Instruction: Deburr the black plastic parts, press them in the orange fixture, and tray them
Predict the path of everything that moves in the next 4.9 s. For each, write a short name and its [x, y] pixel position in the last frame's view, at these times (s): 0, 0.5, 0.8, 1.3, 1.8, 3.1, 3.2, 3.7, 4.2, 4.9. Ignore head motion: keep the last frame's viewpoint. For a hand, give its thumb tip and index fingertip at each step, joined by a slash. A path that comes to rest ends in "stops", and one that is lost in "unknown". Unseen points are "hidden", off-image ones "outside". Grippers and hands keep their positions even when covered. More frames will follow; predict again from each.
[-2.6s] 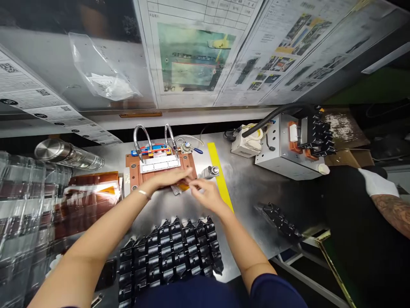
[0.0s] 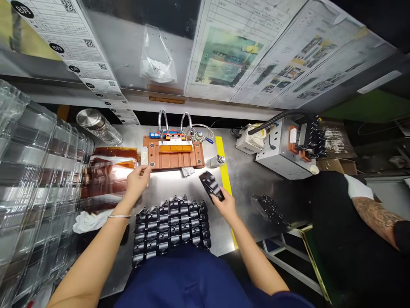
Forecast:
black plastic housing: [211, 186] [175, 155] [175, 152] [175, 150] [176, 192] [166, 206] [168, 205] [171, 208] [167, 207] [155, 208]
white wiping cloth: [188, 172] [188, 172] [188, 172] [188, 172] [188, 172] [225, 161] [225, 161] [211, 181] [168, 212] [188, 205]
left hand: [152, 168]/[151, 170] [170, 161]/[172, 159] [171, 158]/[172, 154] [167, 151]/[157, 146] [158, 210]/[166, 202] [162, 241]/[163, 229] [165, 242]/[165, 223] [150, 247]/[166, 225] [153, 257]/[161, 223] [127, 279]/[151, 227]
right hand: [210, 195]/[210, 187] [180, 163]/[178, 157] [208, 143]/[208, 139] [196, 148]/[196, 142] [192, 198]/[186, 189] [223, 167]/[225, 159] [223, 167]/[226, 159] [205, 190]/[206, 176] [168, 229]/[164, 210] [181, 223]/[180, 205]

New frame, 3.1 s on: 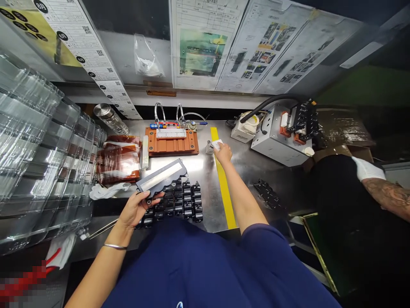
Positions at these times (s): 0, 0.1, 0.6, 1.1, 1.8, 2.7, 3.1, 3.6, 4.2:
black plastic housing: [161, 178] [164, 178] [165, 178] [161, 176] [149, 173] [154, 192] [151, 186] [150, 183] [151, 179]
white wiping cloth: [217, 145] [217, 145] [195, 152] [155, 166] [171, 163] [160, 169] [158, 174] [187, 159] [182, 156]
left hand: [151, 191]/[154, 186] [153, 191]/[156, 182] [139, 187]/[156, 183] [139, 189]/[151, 179] [119, 193]/[142, 177] [158, 200]/[155, 195] [154, 194]/[151, 189] [108, 195]/[127, 190] [115, 184]/[134, 180]
right hand: [215, 150]/[218, 143] [215, 150]/[218, 143] [190, 159]/[193, 150] [155, 180]/[153, 167] [166, 178]/[166, 165] [162, 185]/[157, 178] [159, 186]/[155, 172] [185, 163]/[190, 157] [181, 159]/[184, 154]

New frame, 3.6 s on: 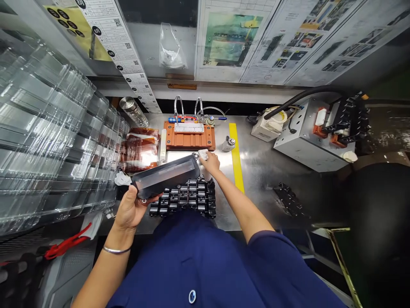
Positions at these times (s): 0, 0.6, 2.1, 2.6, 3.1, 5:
black plastic housing: [167, 176] [167, 173] outside outside outside hidden
left hand: [133, 185]/[148, 181] [138, 175]/[154, 172] outside outside [117, 166]/[122, 169] [289, 265]/[287, 255]
right hand: [200, 158]/[206, 153] [197, 154]/[200, 150] [210, 160]/[213, 154] [140, 169]/[139, 156] [139, 164]/[140, 164] outside

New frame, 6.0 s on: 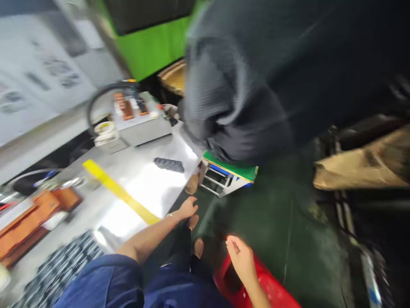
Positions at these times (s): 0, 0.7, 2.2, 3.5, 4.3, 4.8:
amber film strip: hidden [80, 226] outside outside outside outside
black plastic housing: [105, 244] [105, 244] [105, 244] [105, 244] [105, 243] [17, 231]
left hand: [193, 208]/[194, 204] [20, 221]/[33, 214] outside outside outside outside
right hand: [227, 241]/[223, 242] [98, 226]/[100, 226] [19, 211]/[28, 210] [36, 206]/[35, 206] [81, 261]/[96, 246] [22, 232]/[12, 232]

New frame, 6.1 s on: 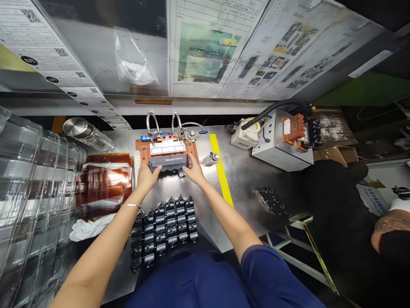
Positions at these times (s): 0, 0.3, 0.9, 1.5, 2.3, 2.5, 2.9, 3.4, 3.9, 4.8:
white wiping cloth: [184, 171] [184, 171] [182, 172] [220, 155] [156, 217] [152, 229] [152, 245] [167, 196] [179, 199] [196, 206]
black plastic housing: [169, 162] [177, 205] [146, 235] [172, 222] [177, 217] [166, 220] [153, 233] [147, 243] [147, 242] [163, 251]
left hand: [160, 167]/[149, 160] [153, 220]/[164, 211] [133, 249]/[129, 239] [135, 226]/[152, 220] [135, 230]/[152, 211] [116, 242]/[142, 217] [99, 269]/[130, 234] [109, 277]/[126, 238] [88, 280]/[124, 246] [144, 273]/[145, 260]
right hand: [184, 168]/[186, 153] [185, 206]/[179, 201] [179, 176]/[185, 169] [220, 162]/[221, 154] [163, 223]/[159, 204] [160, 234]/[155, 216] [162, 246]/[158, 228] [162, 216]/[165, 198] [174, 217]/[175, 197] [196, 223]/[192, 203]

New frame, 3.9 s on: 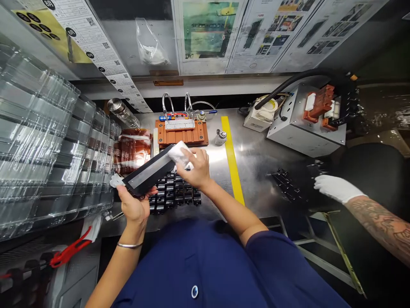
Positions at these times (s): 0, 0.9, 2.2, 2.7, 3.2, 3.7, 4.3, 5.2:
white wiping cloth: [181, 154] [192, 155] [191, 148] stops
black plastic housing: [152, 171] [165, 173] [159, 181] [170, 184] [168, 194] [178, 192] [164, 186] outside
left hand: [117, 183]/[140, 177] [151, 195]/[152, 187] [135, 187]/[136, 187] [143, 184]/[145, 186] [128, 208]/[145, 194] [133, 225]/[157, 206] [128, 224]/[125, 202] outside
right hand: [175, 165]/[177, 152] [190, 166]/[188, 153] [189, 148]/[196, 145] [203, 171]/[198, 178] [202, 183]/[194, 185] [190, 173]/[188, 181] [185, 179]/[178, 175] [147, 181]/[150, 176]

